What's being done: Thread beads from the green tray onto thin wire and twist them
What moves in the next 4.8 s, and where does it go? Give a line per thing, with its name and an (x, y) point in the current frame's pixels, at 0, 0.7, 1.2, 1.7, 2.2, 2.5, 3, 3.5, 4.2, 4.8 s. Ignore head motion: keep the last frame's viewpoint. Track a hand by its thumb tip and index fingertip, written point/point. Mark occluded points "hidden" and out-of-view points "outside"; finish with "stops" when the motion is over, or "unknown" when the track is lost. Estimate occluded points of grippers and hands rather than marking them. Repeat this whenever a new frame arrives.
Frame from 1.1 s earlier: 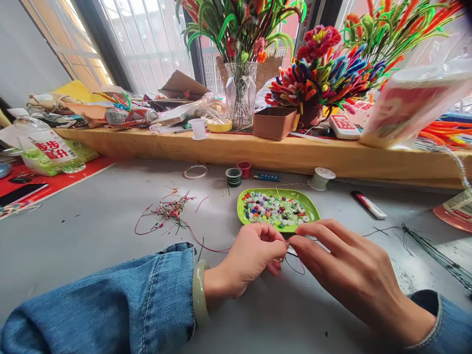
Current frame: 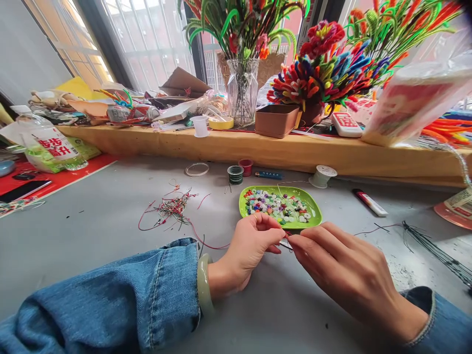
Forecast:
red cord with small beaded ring ornament: (285, 236) (287, 234) (287, 237) (288, 238) (281, 230) (281, 230) (278, 228) (280, 228) (278, 229) (275, 226)
left hand: (287, 232)/(281, 230) (288, 236)/(280, 227) (289, 239)/(282, 224) (291, 241)/(286, 226) (285, 234)/(277, 223) (282, 233)/(275, 220) (279, 230)/(274, 220) (281, 230)/(276, 222) (280, 233)/(279, 223) (279, 229)/(277, 220)
right hand: (300, 248)/(294, 243) (297, 236)/(290, 240) (297, 241)/(293, 244) (309, 230)/(311, 236) (376, 188)/(389, 198) (302, 235)/(293, 230) (293, 240)/(280, 230) (293, 239)/(286, 235) (293, 235)/(286, 233) (297, 230)/(291, 222)

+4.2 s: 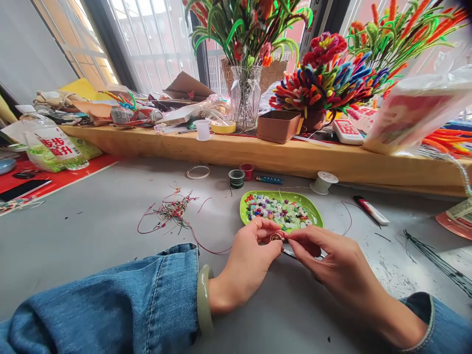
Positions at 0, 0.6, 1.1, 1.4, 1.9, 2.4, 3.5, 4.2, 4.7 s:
red cord with small beaded ring ornament: (279, 237) (276, 234) (278, 235) (279, 235) (281, 234) (282, 234) (284, 236) (292, 244) (283, 250)
left hand: (282, 241)/(280, 231) (280, 237)/(278, 227) (282, 237)/(277, 226) (282, 238)/(278, 226) (283, 234)/(281, 228) (283, 235)/(280, 230) (287, 235)/(281, 232) (295, 242)/(297, 243) (291, 249)/(290, 249)
right hand: (294, 243)/(288, 241) (299, 239)/(292, 230) (295, 241)/(285, 233) (290, 242)/(285, 244) (294, 243)/(290, 252) (297, 244)/(291, 253) (296, 240)/(292, 251) (303, 243)/(298, 242) (302, 249)/(297, 253)

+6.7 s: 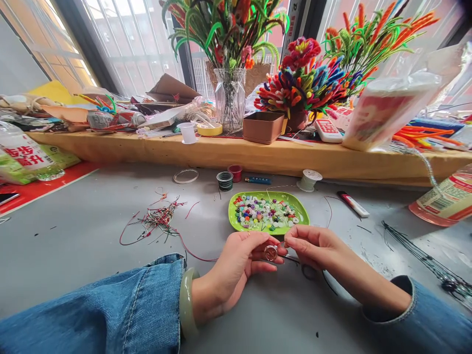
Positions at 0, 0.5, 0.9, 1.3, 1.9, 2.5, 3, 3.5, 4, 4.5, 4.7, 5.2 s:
red cord with small beaded ring ornament: (271, 253) (273, 250) (274, 242) (273, 241) (272, 243) (271, 242) (265, 247) (265, 245) (262, 246) (260, 242) (260, 241) (264, 237)
left hand: (270, 233)/(283, 245) (278, 243)/(277, 242) (278, 244)/(277, 241) (279, 247)/(278, 246) (275, 242)/(271, 244) (276, 241)/(267, 236) (278, 246)/(266, 233) (275, 245)/(264, 233) (275, 245)/(264, 234) (272, 241)/(261, 232) (269, 239)/(259, 231) (269, 236)/(258, 228)
right hand: (287, 237)/(291, 252) (292, 241)/(279, 247) (287, 247)/(275, 234) (290, 250)/(276, 239) (287, 247)/(280, 245) (287, 250)/(279, 248) (282, 246)/(278, 252) (288, 249)/(283, 254) (304, 226)/(309, 233) (376, 179)/(372, 172) (307, 228)/(293, 218) (293, 244)/(280, 232)

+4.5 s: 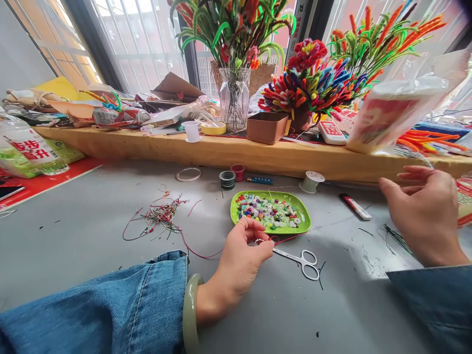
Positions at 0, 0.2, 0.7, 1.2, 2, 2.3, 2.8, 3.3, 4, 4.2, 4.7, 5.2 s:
red cord with small beaded ring ornament: (263, 242) (262, 240) (267, 237) (269, 236) (272, 235) (272, 235) stops
right hand: (381, 183)/(377, 175) (310, 229)/(296, 218) (296, 244)/(283, 232) (288, 246)/(279, 241) (286, 242)/(283, 239) (287, 243)/(282, 245) (286, 242)/(279, 242) (288, 242)/(280, 238) (287, 243)/(280, 232) (287, 244)/(280, 234) (288, 245)/(284, 241) (290, 243)/(286, 244)

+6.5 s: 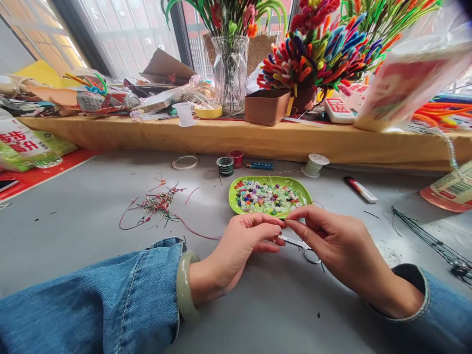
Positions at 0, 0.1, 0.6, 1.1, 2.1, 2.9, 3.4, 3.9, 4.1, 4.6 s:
red cord with small beaded ring ornament: (279, 232) (277, 235) (273, 235) (270, 234) (271, 238) (272, 247) (280, 238) (276, 231) stops
left hand: (281, 228)/(287, 228) (281, 227)/(287, 232) (277, 225)/(283, 229) (277, 227)/(279, 233) (280, 230)/(283, 235) (282, 237)/(278, 243) (285, 230)/(291, 230) (275, 215)/(280, 225) (276, 216)/(278, 225) (278, 219)/(277, 226)
right hand: (292, 225)/(288, 224) (292, 225)/(288, 225) (289, 227)/(286, 228) (287, 229)/(284, 231) (292, 229)/(289, 229) (302, 226)/(296, 225) (304, 218)/(302, 218) (307, 218)/(305, 216) (311, 212)/(307, 208) (292, 237)/(283, 230)

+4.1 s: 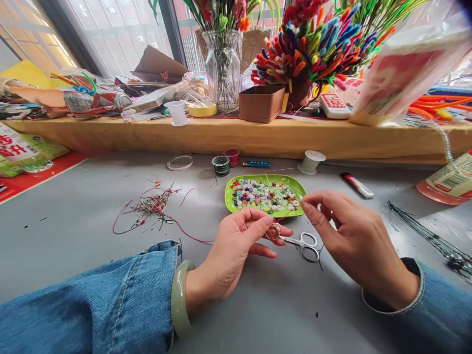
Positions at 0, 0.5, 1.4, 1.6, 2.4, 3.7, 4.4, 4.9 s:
red cord with small beaded ring ornament: (274, 231) (274, 231) (280, 235) (280, 228) (280, 222) (270, 219) (270, 226) (277, 223)
left hand: (272, 216)/(274, 225) (274, 219)/(274, 226) (271, 219)/(270, 228) (265, 213)/(266, 214) (285, 227)/(288, 218) (274, 221)/(271, 220) stops
right hand: (307, 211)/(304, 207) (289, 237)/(279, 230) (295, 227)/(290, 237) (295, 221)/(290, 231) (292, 217)/(288, 231) (335, 183)/(330, 167) (291, 223)/(281, 235) (286, 219)/(271, 207)

